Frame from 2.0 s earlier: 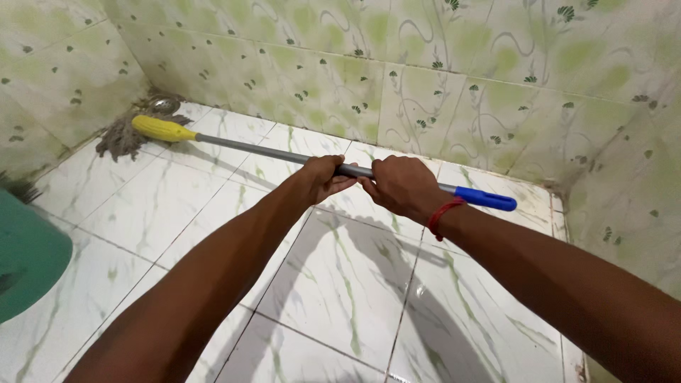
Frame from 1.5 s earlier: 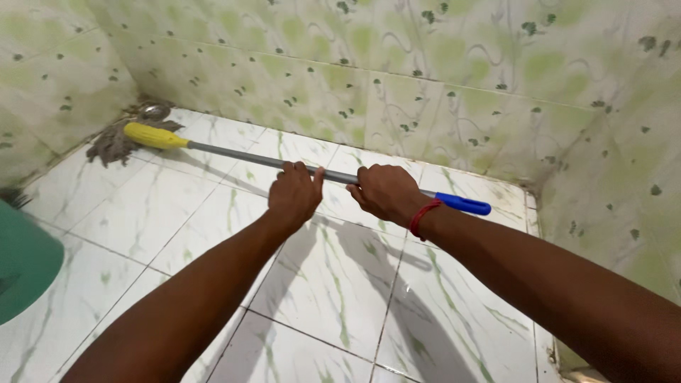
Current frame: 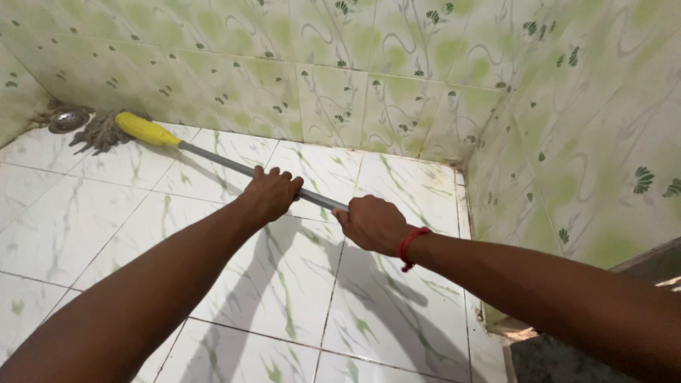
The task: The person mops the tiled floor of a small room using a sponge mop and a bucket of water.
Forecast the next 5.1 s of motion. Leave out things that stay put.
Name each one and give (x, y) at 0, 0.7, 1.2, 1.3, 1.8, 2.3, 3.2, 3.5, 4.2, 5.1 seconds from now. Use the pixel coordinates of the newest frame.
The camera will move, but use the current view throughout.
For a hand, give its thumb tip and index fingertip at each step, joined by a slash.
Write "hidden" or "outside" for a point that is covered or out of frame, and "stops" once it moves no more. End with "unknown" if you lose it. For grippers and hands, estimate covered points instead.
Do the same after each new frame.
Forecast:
string mop with grey pole, yellow head and blue grip: (246, 170) (245, 176) (239, 190) (230, 184) (219, 165) (252, 151) (235, 138) (229, 142) (246, 141) (315, 107)
left hand: (295, 196)/(291, 191) (314, 195)/(288, 188) (285, 196)/(284, 197) (277, 192)/(277, 191) (265, 184)/(262, 179) (300, 166)/(298, 157) (278, 137)/(273, 132) (276, 142)/(272, 135) (290, 140)/(284, 132) (371, 86)/(372, 64)
right hand: (336, 212)/(362, 229) (342, 197)/(372, 204) (331, 208)/(365, 217) (324, 205)/(358, 215) (307, 197)/(333, 212) (354, 164)/(388, 169) (346, 127)/(364, 117) (336, 139)/(351, 130) (353, 137)/(374, 126) (475, 47)/(504, 46)

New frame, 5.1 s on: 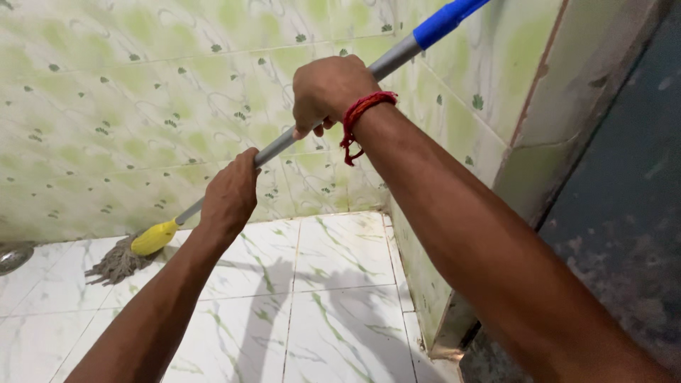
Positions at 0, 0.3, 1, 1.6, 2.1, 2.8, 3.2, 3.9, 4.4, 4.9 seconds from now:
string mop with grey pole, yellow head and blue grip: (205, 201) (202, 198) (178, 222) (165, 247) (146, 285) (125, 260) (120, 263) (129, 295) (117, 286) (115, 280)
left hand: (258, 171)/(255, 155) (253, 174)/(247, 168) (231, 207)/(222, 203) (237, 216)/(223, 215) (226, 246)/(217, 243) (185, 245)/(185, 243) (180, 261)/(178, 249) (199, 271)/(191, 269) (170, 278)/(173, 270) (171, 272)/(173, 268)
right hand: (306, 137)/(324, 133) (296, 139)/(301, 126) (272, 189)/(283, 180) (274, 196)/(295, 182) (271, 222)/(294, 207) (238, 237)/(255, 230) (232, 243)/(242, 237) (263, 246)/(273, 235) (252, 257)/(257, 248) (251, 260)/(252, 252)

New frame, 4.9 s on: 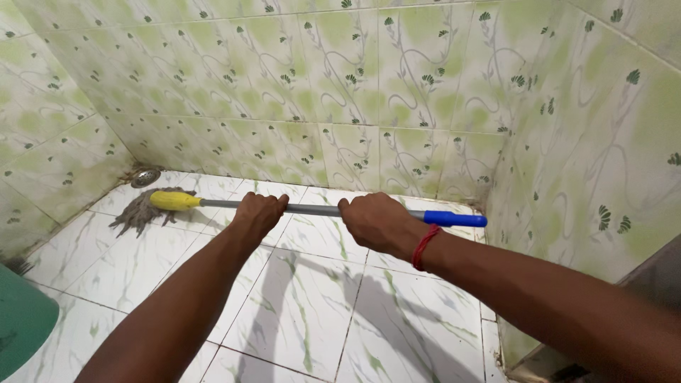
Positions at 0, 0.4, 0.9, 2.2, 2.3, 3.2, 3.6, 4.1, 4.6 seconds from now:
string mop with grey pole, yellow head and blue grip: (234, 204) (237, 207) (239, 217) (271, 199) (270, 203) (252, 237) (250, 232) (232, 201) (184, 192)
left hand: (275, 209)/(276, 206) (283, 216)/(282, 208) (295, 219)/(289, 211) (326, 207)/(318, 199) (327, 210)/(316, 203) (336, 225)/(313, 227) (320, 219)/(319, 219) (295, 195)/(295, 194) (234, 189)/(240, 187)
right hand: (354, 218)/(356, 210) (358, 223)/(359, 213) (368, 218)/(373, 208) (389, 211)/(399, 203) (394, 211)/(402, 201) (405, 207)/(415, 195) (401, 197)/(410, 185) (366, 183)/(386, 170) (296, 184)/(320, 178)

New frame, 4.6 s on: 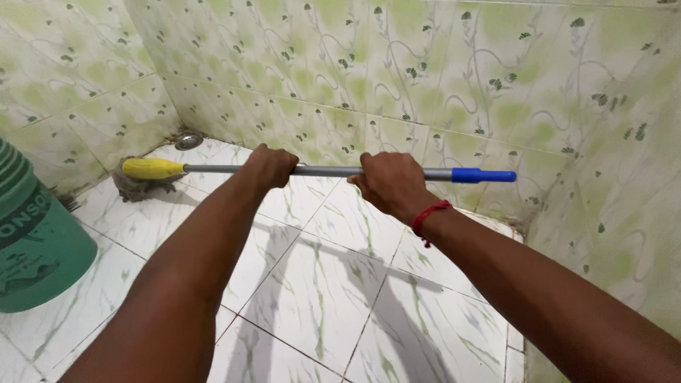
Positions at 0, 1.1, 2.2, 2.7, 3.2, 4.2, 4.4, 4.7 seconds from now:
string mop with grey pole, yellow head and blue grip: (238, 169) (179, 188) (227, 184) (266, 174) (287, 177) (286, 171) (269, 162) (276, 171)
left hand: (282, 174)/(287, 173) (227, 192)/(233, 190) (278, 192)/(259, 183) (308, 178)/(274, 181) (332, 169)/(313, 184) (320, 163)/(299, 179) (308, 161)/(295, 172) (300, 166)/(280, 187)
right hand: (351, 181)/(375, 178) (285, 195)/(307, 192) (311, 192)/(337, 197) (341, 187)/(365, 195) (378, 170)/(383, 192) (374, 141)/(372, 184) (373, 151)/(349, 198) (348, 201)/(354, 210)

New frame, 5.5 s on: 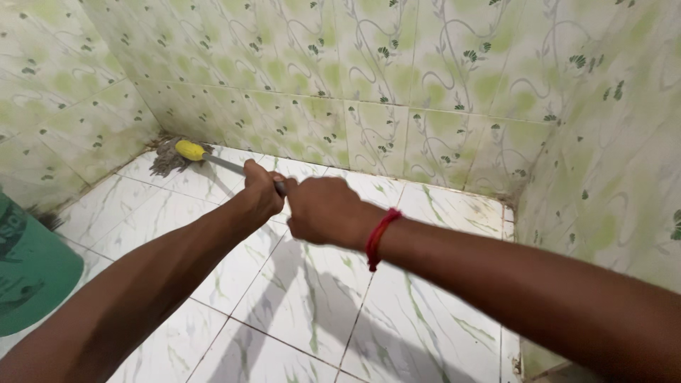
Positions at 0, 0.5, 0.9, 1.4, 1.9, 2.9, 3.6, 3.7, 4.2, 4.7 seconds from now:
string mop with grey pole, yellow head and blue grip: (236, 168) (234, 163) (232, 146) (226, 149) (216, 147) (236, 127) (244, 133) (248, 132) (259, 141) (252, 140)
left hand: (250, 164)/(266, 177) (266, 164)/(271, 175) (267, 168)/(277, 174) (261, 169)/(270, 177) (230, 145)/(244, 158) (266, 134)/(261, 118) (273, 135)/(268, 126) (279, 134)/(273, 124) (303, 141)/(292, 136) (298, 132)/(285, 129)
right hand: (301, 219)/(303, 194) (321, 210)/(329, 209) (313, 223)/(326, 215) (297, 215)/(294, 199) (277, 147)/(265, 157) (313, 81)/(304, 97) (302, 107)/(299, 109) (309, 100)/(306, 108) (316, 115)/(317, 124) (312, 102)/(307, 114)

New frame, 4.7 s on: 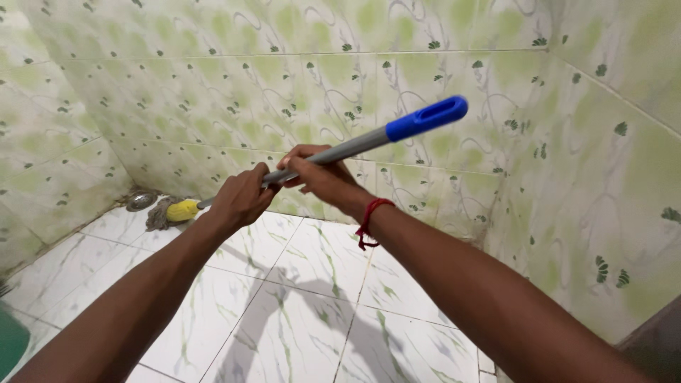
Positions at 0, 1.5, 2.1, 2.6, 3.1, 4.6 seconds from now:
string mop with grey pole, yellow head and blue grip: (230, 194) (175, 207) (137, 214) (94, 209) (59, 224) outside
left hand: (275, 184)/(263, 181) (242, 180)/(234, 177) (205, 175)/(190, 176) (135, 174)/(127, 177) (93, 217)/(83, 216) outside
right hand: (287, 160)/(283, 170) (275, 132)/(264, 151) (204, 139)/(199, 155) (85, 141)/(107, 161) outside/(26, 197) outside

